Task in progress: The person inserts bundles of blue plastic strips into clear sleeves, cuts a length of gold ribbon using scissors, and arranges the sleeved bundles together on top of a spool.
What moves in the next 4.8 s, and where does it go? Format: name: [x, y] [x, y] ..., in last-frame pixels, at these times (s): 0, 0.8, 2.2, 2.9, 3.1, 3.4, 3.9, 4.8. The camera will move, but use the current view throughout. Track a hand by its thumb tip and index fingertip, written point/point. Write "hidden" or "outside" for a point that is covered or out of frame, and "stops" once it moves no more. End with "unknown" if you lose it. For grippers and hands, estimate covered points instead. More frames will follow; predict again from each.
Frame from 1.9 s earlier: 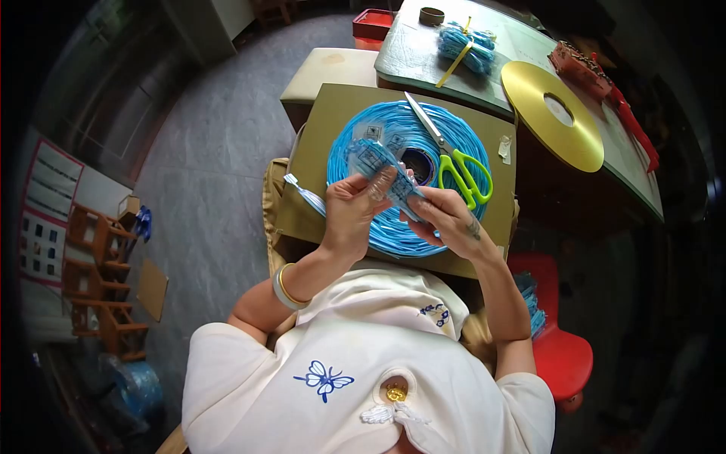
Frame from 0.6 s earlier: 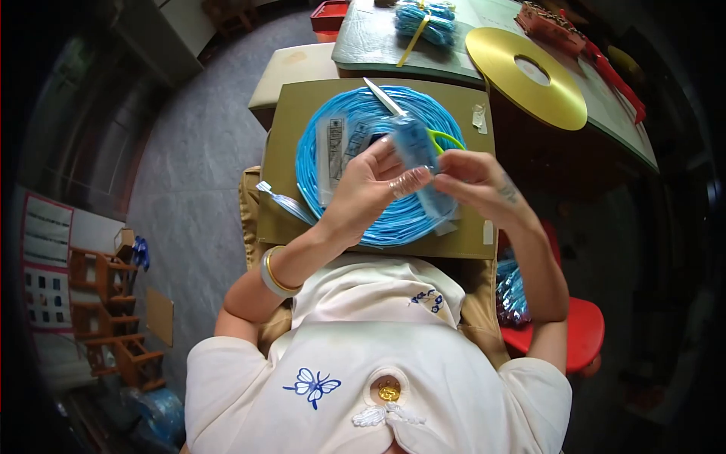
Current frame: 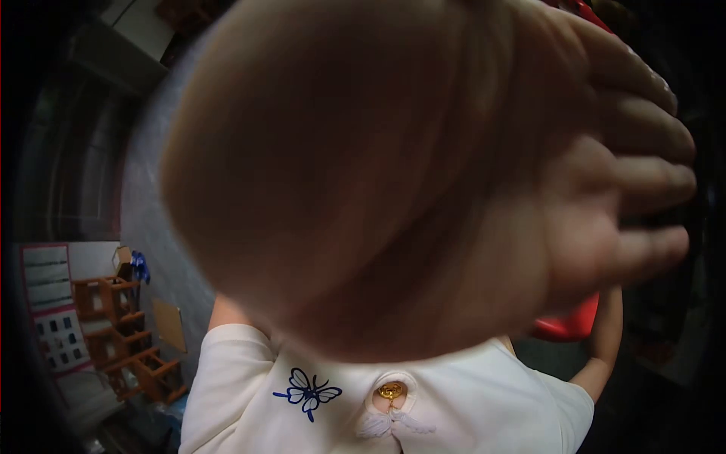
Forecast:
blue strip bundle in clear sleeve: hidden hidden hidden [556, 278] [530, 284] stops
green-handled scissors: [368, 95] [368, 95] [368, 95] [368, 95] [368, 95] [368, 95] [373, 102] [490, 82]
length of blue plastic strip: [248, 200] [248, 200] [248, 200] [248, 200] [248, 200] [248, 200] [270, 227] [267, 297]
left hand: outside/[662, 100] [566, 105]/[586, 145] [532, 29]/[564, 69] [185, 123]/[425, 91] [131, 269]/[388, 232] [190, 145]/[241, 58] [281, 219]/[281, 179] [213, 158]/[197, 115]
right hand: [572, 236]/[572, 230] [565, 260]/[567, 259] [562, 235]/[567, 237] [559, 273]/[565, 275] [553, 276]/[560, 277] [521, 167]/[524, 170] [396, 127]/[406, 113] [484, 110]/[497, 84]

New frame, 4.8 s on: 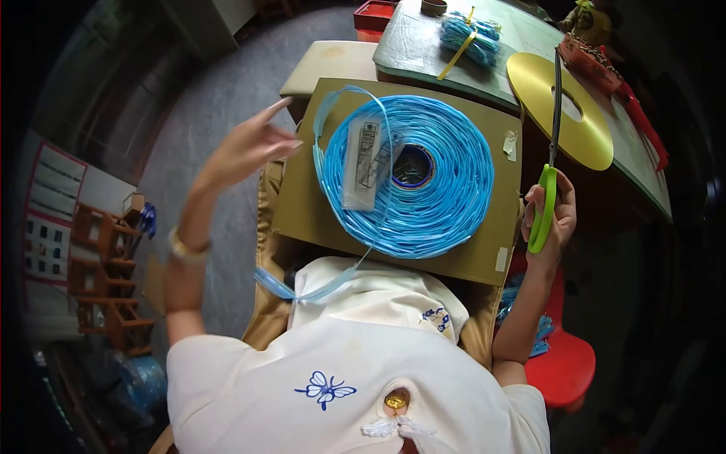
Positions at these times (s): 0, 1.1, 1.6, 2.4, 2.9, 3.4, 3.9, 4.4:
green-handled scissors: [550, 168] [517, 176] [514, 178] [509, 180] [582, 206] [480, 270] [441, 256] [432, 250]
length of blue plastic strip: [306, 295] [215, 310] [281, 252] [331, 269] [358, 282] [337, 206] [388, 208] [391, 210]
left hand: [294, 149]/[289, 103] [191, 234]/[194, 194] [269, 246]/[280, 221] [310, 285]/[323, 254] [357, 286]/[374, 256] [384, 173]/[394, 126] [398, 211]/[375, 152] [402, 218]/[372, 155]
right hand: [539, 189]/[552, 169] [510, 199]/[523, 176] [509, 201]/[522, 178] [503, 204]/[517, 180] [573, 216]/[567, 189] [526, 312]/[456, 273] [466, 291]/[422, 261] [447, 288]/[420, 255]

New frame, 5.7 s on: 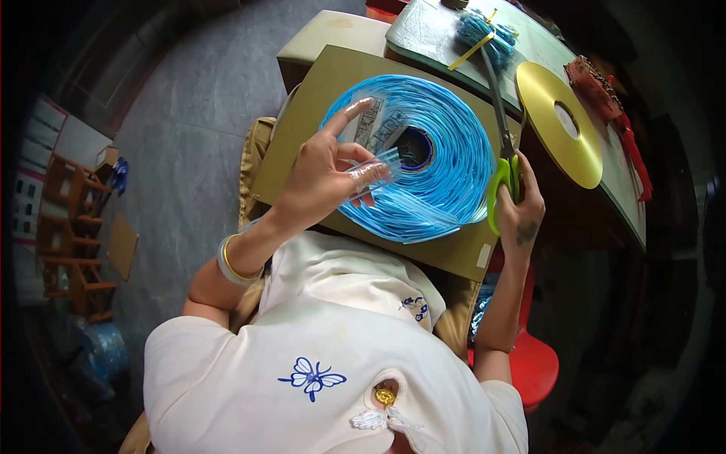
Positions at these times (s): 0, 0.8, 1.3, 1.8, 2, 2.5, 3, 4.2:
length of blue plastic strip: [374, 173] [291, 102] [272, 105] [325, 116] [411, 121] [361, 158] [376, 157] [350, 125]
left hand: [386, 179]/[367, 107] [299, 98]/[347, 39] [277, 93]/[312, 58] [365, 106]/[383, 74] [430, 129]/[434, 69] [341, 167]/[375, 130] [411, 149]/[457, 51] [370, 79]/[381, 18]
right hand: [501, 184]/[518, 156] [425, 233]/[404, 208] [198, 438]/[181, 425] [461, 221]/[457, 218] [454, 122]/[447, 125] [441, 124]/[439, 128] [438, 131]/[428, 125] [337, 107]/[325, 129]

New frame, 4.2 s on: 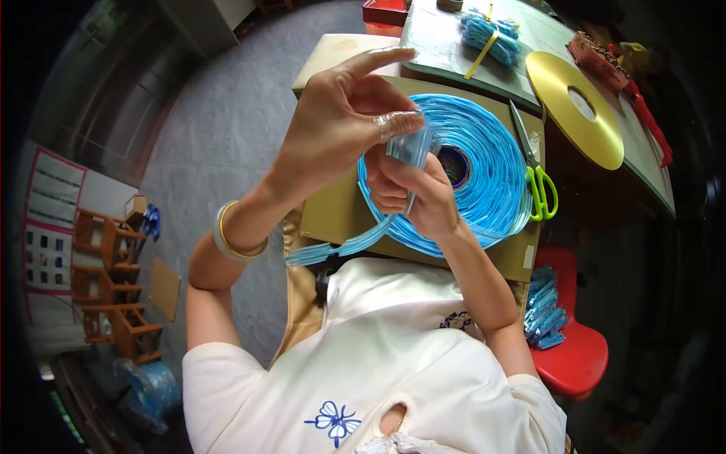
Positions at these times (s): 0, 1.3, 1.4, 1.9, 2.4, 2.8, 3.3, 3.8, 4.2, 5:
length of blue plastic strip: [406, 170] [460, 146] [453, 145] [430, 169] [417, 172] [490, 163] [508, 176] [493, 182] [456, 164] [486, 165]
left hand: [418, 125]/[413, 58] [494, 102]/[463, 20] [483, 92]/[446, 21] [428, 138]/[388, 30] [428, 141]/[403, 49] [438, 193]/[440, 161] [418, 208]/[449, 128] [449, 209]/[493, 98] [490, 131]/[473, 59] [416, 227]/[424, 182]
right hand: [389, 154]/[381, 175] [490, 100]/[441, 100] [489, 102]/[441, 103] [410, 155]/[398, 171] [398, 176]/[398, 194] [501, 131]/[496, 158] [579, 144]/[565, 158] [543, 128]/[523, 142] [471, 125]/[423, 124] [512, 125]/[505, 140]

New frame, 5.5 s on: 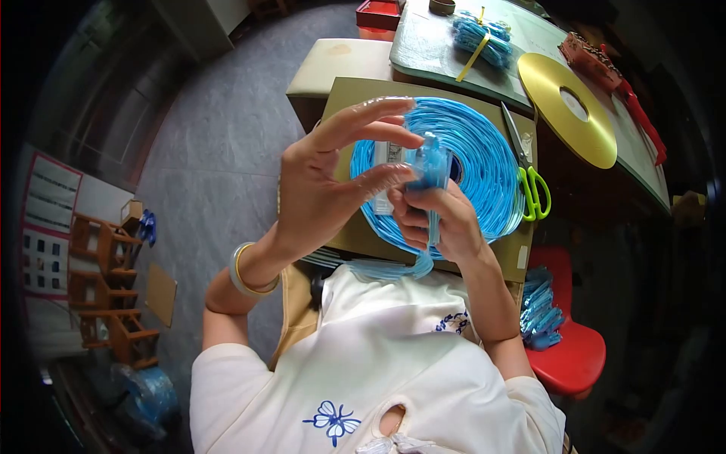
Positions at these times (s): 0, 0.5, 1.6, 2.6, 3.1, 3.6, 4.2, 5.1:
length of blue plastic strip: [429, 182] [414, 184] [451, 160] [425, 170] [500, 161] [486, 159] [494, 161] [496, 165]
left hand: [409, 184]/[406, 100] [412, 164]/[400, 95] [422, 191]/[428, 104] [418, 145]/[395, 97] [409, 214]/[420, 186] [385, 214]/[406, 185] [394, 201]/[394, 159] [390, 199]/[396, 163]
right hand: [413, 194]/[399, 203] [405, 196]/[403, 219] [455, 143]/[430, 165] [409, 166]/[408, 186] [513, 124]/[508, 149] [473, 138]/[469, 158] [492, 127]/[485, 148] [495, 132]/[483, 148]

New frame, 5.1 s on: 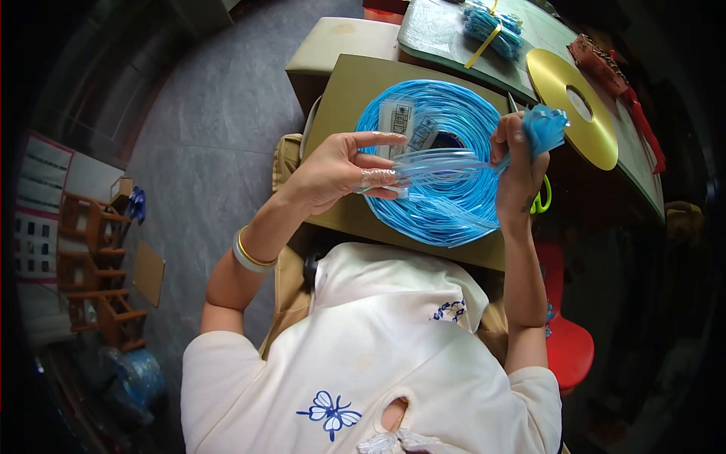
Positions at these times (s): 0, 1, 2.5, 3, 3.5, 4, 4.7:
length of blue plastic strip: [510, 153] [412, 167] [401, 197] [414, 220] [426, 240] [422, 240] [408, 221]
left hand: [397, 179]/[404, 143] [397, 164]/[408, 145] [399, 183]/[405, 111] [379, 187]/[403, 139] [388, 230]/[424, 179] [397, 233]/[418, 167] [397, 224]/[403, 145]
right hand: [513, 120]/[499, 134] [423, 170]/[432, 160] [403, 211]/[408, 227] [418, 231]/[415, 253] [445, 254]/[435, 268] [429, 249]/[430, 266] [410, 232]/[414, 247]

